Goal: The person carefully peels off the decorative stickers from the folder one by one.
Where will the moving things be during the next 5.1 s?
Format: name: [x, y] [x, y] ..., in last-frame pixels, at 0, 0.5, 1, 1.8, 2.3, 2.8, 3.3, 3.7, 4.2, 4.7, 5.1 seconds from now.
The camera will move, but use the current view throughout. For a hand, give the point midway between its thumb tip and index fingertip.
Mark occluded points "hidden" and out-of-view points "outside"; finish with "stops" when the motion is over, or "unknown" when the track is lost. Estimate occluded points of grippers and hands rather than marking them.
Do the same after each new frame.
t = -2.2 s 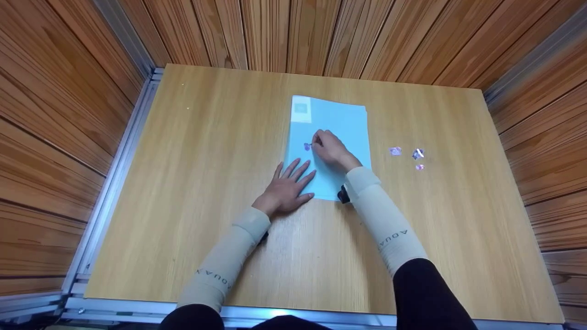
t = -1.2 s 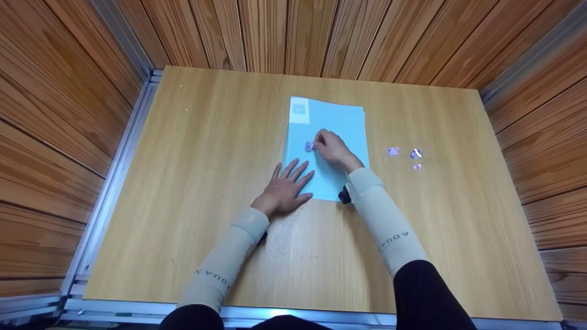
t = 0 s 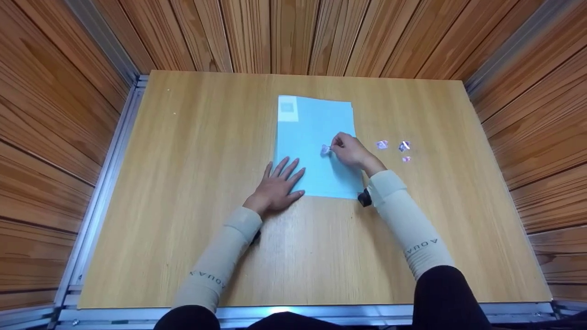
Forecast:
purple sticker: [326, 149] [338, 151] [357, 156] [381, 160] [385, 159] stops
right hand: [336, 147] [348, 149] [366, 154] [390, 159] [394, 159] [393, 159] [394, 157] [394, 152] [375, 148] [351, 155] [340, 169]

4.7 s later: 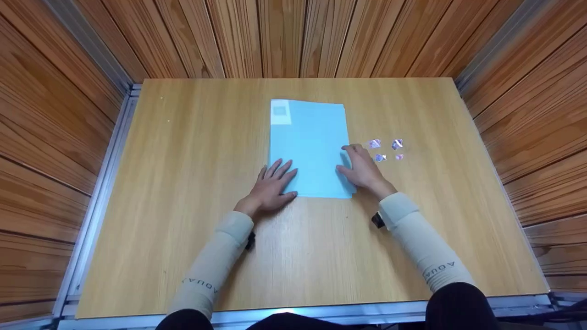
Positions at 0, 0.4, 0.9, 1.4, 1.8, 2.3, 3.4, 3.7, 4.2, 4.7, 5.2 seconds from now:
light blue folder: [309, 148] [309, 148] [308, 148] [308, 149] [307, 149] [307, 151] [308, 154] [311, 156] [315, 157] [316, 146] [317, 134]
left hand: [301, 181] [300, 178] [291, 167] [279, 157] [274, 156] unknown
right hand: [343, 156] [334, 170] [330, 173] stops

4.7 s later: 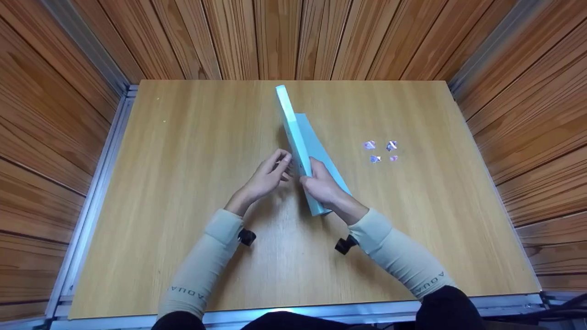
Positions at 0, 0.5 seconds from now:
light blue folder: [310, 147] [311, 135]

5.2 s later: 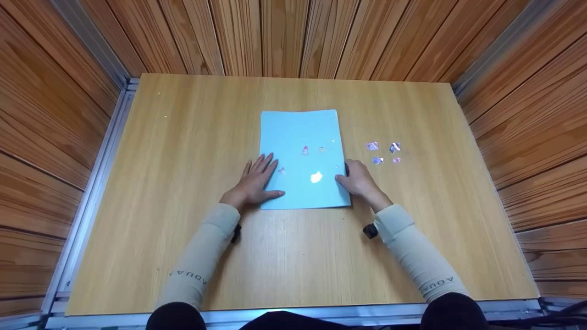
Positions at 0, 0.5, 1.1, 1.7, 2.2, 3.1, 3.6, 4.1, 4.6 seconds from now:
right hand: [345, 168] [344, 164] [332, 152] stops

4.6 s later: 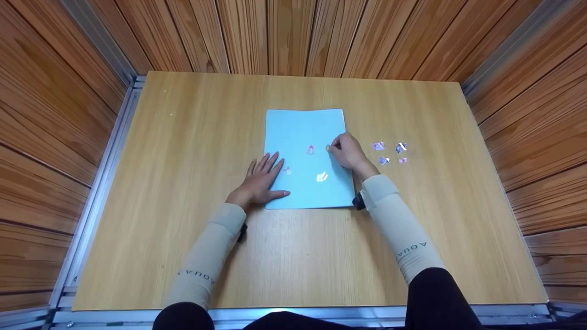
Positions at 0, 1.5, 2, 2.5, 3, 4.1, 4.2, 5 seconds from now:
small yellow sticker: [328, 148] [355, 163] [372, 174] [388, 181] stops
right hand: [335, 148] [364, 161] [381, 171] [396, 181] [397, 182] [393, 165] [388, 163] [352, 160]

